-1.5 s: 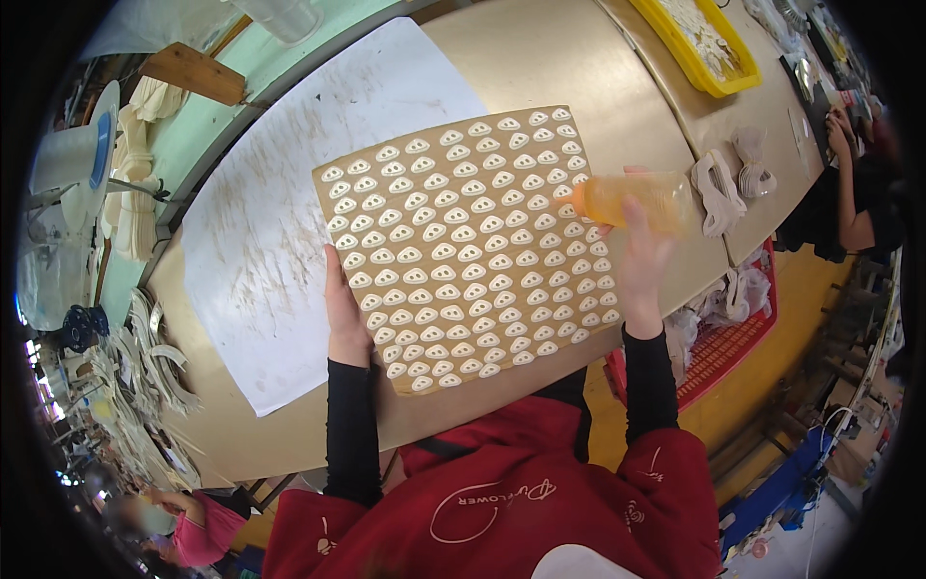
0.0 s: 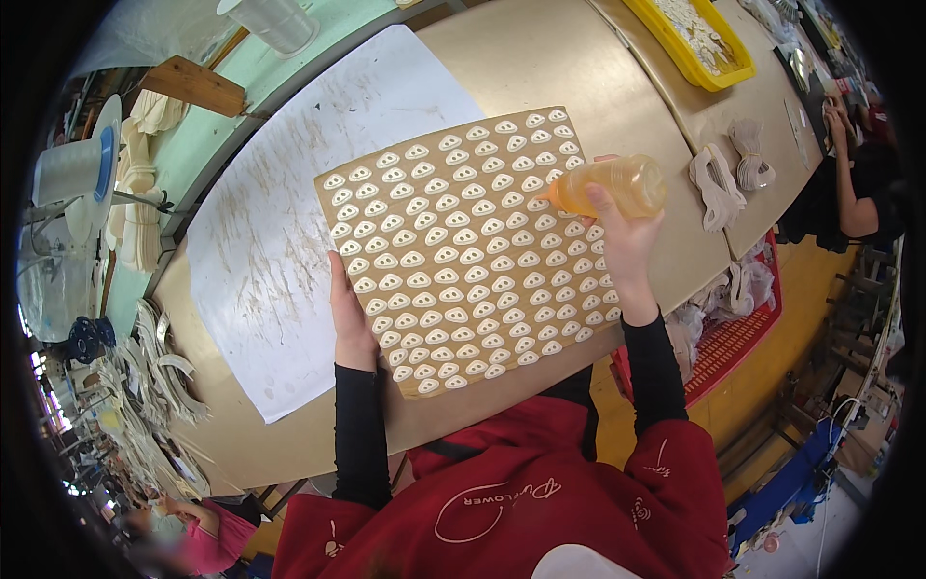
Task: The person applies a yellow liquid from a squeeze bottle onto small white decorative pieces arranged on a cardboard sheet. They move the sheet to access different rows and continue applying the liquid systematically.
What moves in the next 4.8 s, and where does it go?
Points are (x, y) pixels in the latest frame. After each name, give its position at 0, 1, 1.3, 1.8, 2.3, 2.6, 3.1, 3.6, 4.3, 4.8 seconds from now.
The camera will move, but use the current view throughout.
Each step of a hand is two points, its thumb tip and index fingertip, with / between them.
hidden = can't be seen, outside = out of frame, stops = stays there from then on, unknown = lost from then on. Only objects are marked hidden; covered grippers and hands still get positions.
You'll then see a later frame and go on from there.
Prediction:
squeeze bottle of yellow liquid: (608, 188) (604, 183) (612, 186) (662, 185) (654, 198) (647, 193) (637, 185) (639, 186) (621, 182) (622, 180)
right hand: (587, 185)/(600, 164) (580, 183)/(595, 159) (589, 184)/(603, 163) (672, 171)/(660, 165) (655, 186)/(654, 174) (636, 182)/(646, 170) (624, 176)/(632, 168) (628, 175)/(632, 168) (599, 180)/(612, 160) (600, 175)/(608, 164)

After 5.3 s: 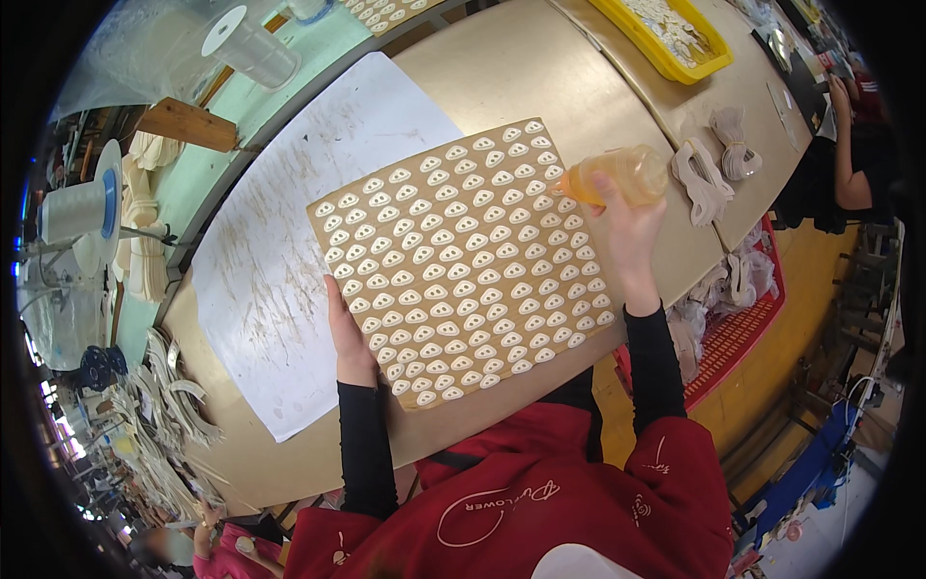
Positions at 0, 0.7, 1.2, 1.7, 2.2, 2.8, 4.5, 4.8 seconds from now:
squeeze bottle of yellow liquid: (615, 178) (613, 176) (620, 172) (614, 166) (623, 161) (630, 174) (625, 189) (621, 190)
right hand: (595, 170)/(599, 166) (591, 168)/(596, 166) (598, 166)/(603, 164) (589, 163)/(596, 154) (599, 157)/(604, 156) (613, 166)/(618, 163) (600, 184)/(618, 166) (597, 186)/(611, 170)

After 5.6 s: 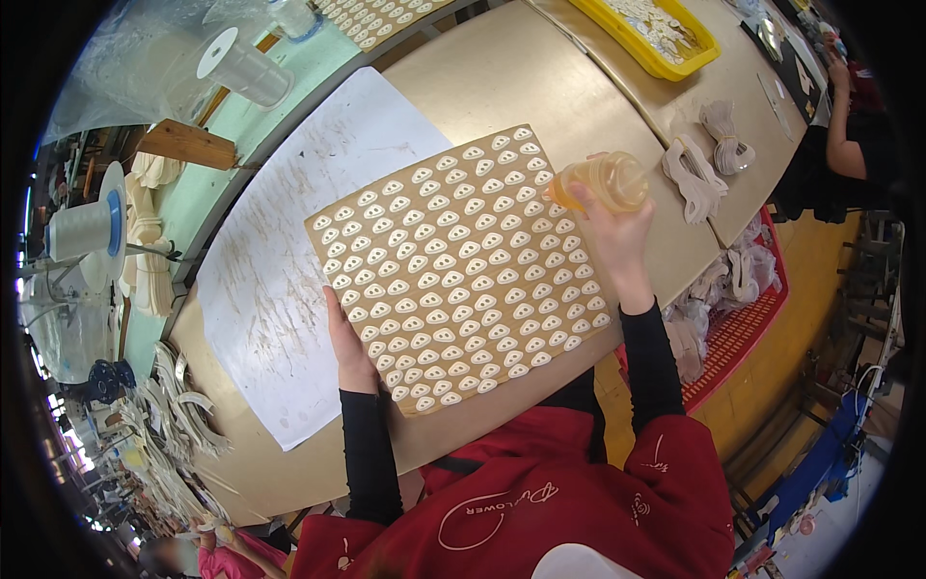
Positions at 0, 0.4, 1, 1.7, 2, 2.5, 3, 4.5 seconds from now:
squeeze bottle of yellow liquid: (600, 184) (613, 186) (594, 186) (588, 189) (591, 190) (576, 185) (573, 181) (595, 167)
right hand: (573, 185)/(586, 168) (585, 184)/(600, 164) (567, 188)/(583, 165) (563, 192)/(578, 166) (563, 192)/(579, 166) (549, 193)/(562, 165) (545, 189)/(559, 159) (570, 165)/(581, 156)

